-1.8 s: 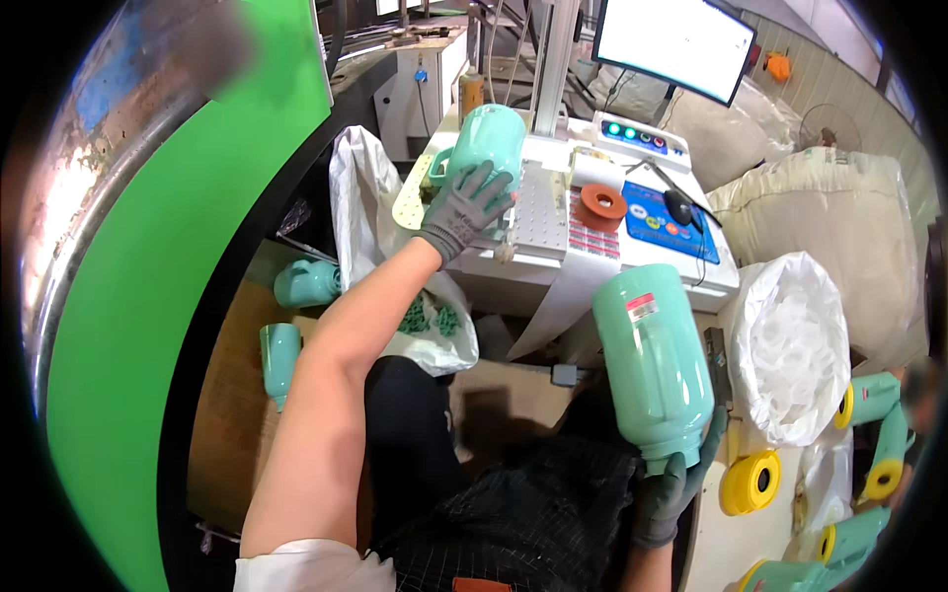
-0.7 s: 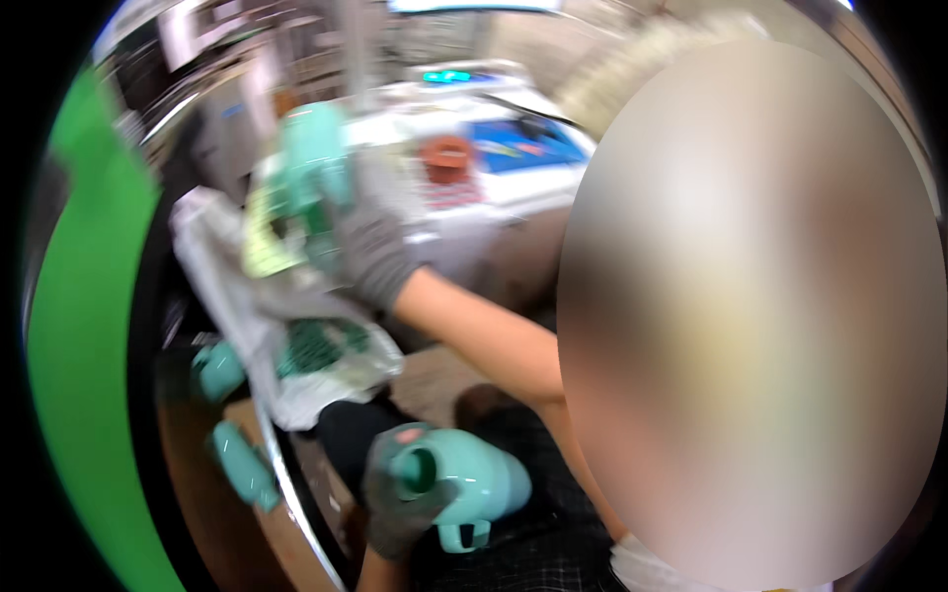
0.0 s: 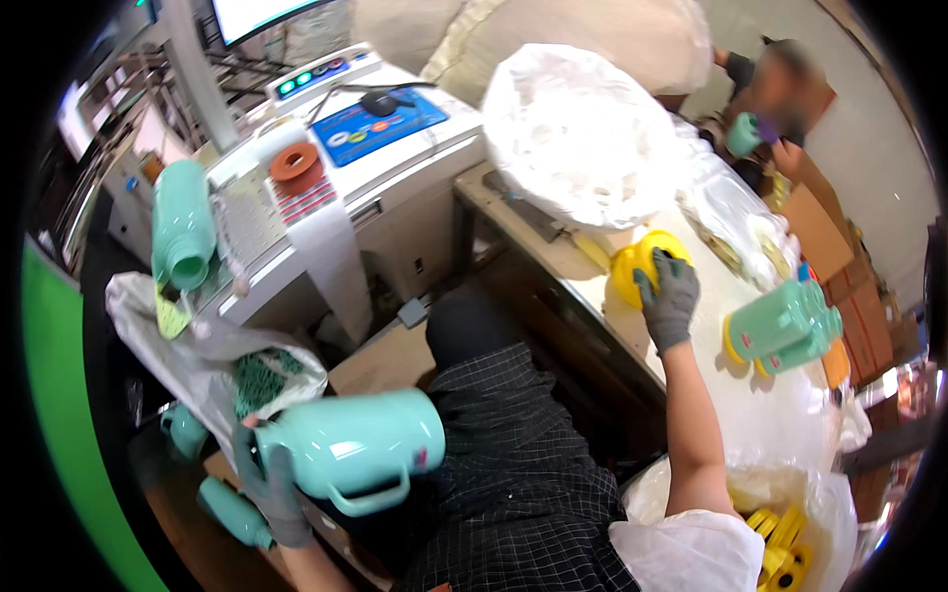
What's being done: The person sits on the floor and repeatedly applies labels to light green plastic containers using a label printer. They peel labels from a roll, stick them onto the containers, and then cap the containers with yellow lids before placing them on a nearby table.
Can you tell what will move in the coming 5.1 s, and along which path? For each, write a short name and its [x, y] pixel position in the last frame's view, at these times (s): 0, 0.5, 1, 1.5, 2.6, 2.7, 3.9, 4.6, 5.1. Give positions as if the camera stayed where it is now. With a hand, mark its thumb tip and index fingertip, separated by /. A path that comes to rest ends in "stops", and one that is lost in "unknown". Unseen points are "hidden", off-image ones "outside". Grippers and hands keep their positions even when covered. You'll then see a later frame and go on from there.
light green plastic jug: [353, 447] [357, 401] [367, 403] [509, 361] [719, 275] stops
yellow round lid: [655, 262] [407, 346] [425, 349] [614, 320] hidden hidden hidden hidden hidden
strip of red and white labels: [313, 216] [313, 216] [313, 216] [313, 216] [323, 212] [321, 212] [343, 231] [370, 247] [323, 250]
left hand: [282, 452]/[264, 418] [322, 431]/[312, 406] [308, 443]/[295, 425] [459, 399]/[382, 331] [340, 252]/[295, 247] [340, 252]/[294, 246] [373, 328]/[361, 314] [390, 358]/[389, 346] [237, 373]/[228, 360]
right hand: [636, 276]/[653, 254] [448, 373]/[444, 302] [476, 368]/[463, 317] [505, 444]/[536, 400] [437, 224]/[444, 186] [403, 217]/[409, 176] [279, 170]/[313, 134] [327, 206]/[331, 158] [470, 331]/[462, 302]

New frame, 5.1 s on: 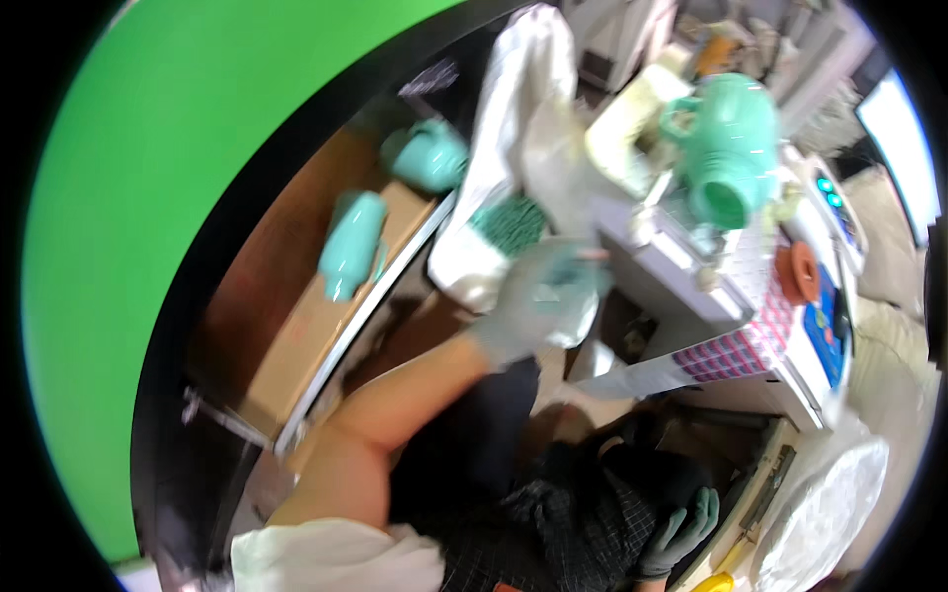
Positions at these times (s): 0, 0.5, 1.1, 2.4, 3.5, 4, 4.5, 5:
light green plastic jug: [353, 244] [340, 241] [384, 331] [508, 570] [489, 564] [490, 571] [486, 545] [482, 538]
left hand: [594, 289]/[594, 257] [337, 281]/[319, 268] [327, 359]/[332, 316] outside/[633, 568] outside/[656, 538] outside/[649, 534] outside/[605, 573] outside/[602, 580]
right hand: [679, 508]/[702, 491] [677, 502]/[702, 487] [515, 486]/[579, 403] outside/[612, 585] outside/[600, 576] outside/[596, 587] outside outside

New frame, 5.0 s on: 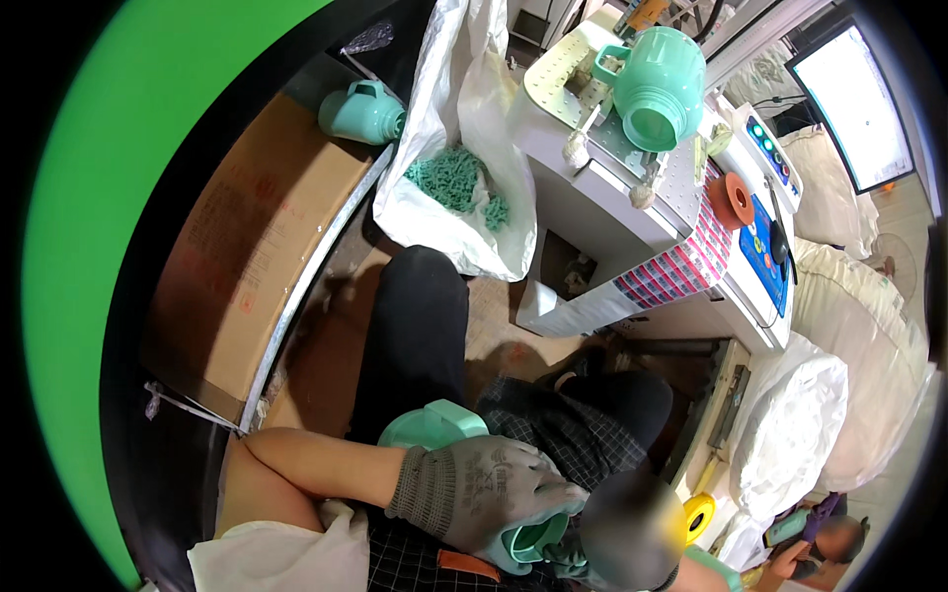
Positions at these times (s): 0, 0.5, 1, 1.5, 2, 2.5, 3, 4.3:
light green plastic jug: [462, 459] [476, 451] [498, 478] [541, 464] [562, 474] [534, 454] [526, 470] [526, 469]
left hand: [527, 544]/[589, 487] [531, 548]/[590, 466] [517, 546]/[569, 479] [528, 496]/[580, 409] [575, 477]/[591, 407] [544, 435]/[579, 374] [539, 433]/[560, 400] [556, 430]/[570, 405]
right hand: [561, 574]/[569, 559] [597, 560]/[605, 546] [559, 262]/[617, 192] [673, 450]/[670, 451] [779, 446]/[781, 441] [797, 444]/[804, 437] [553, 445]/[579, 405] [525, 473]/[539, 457]

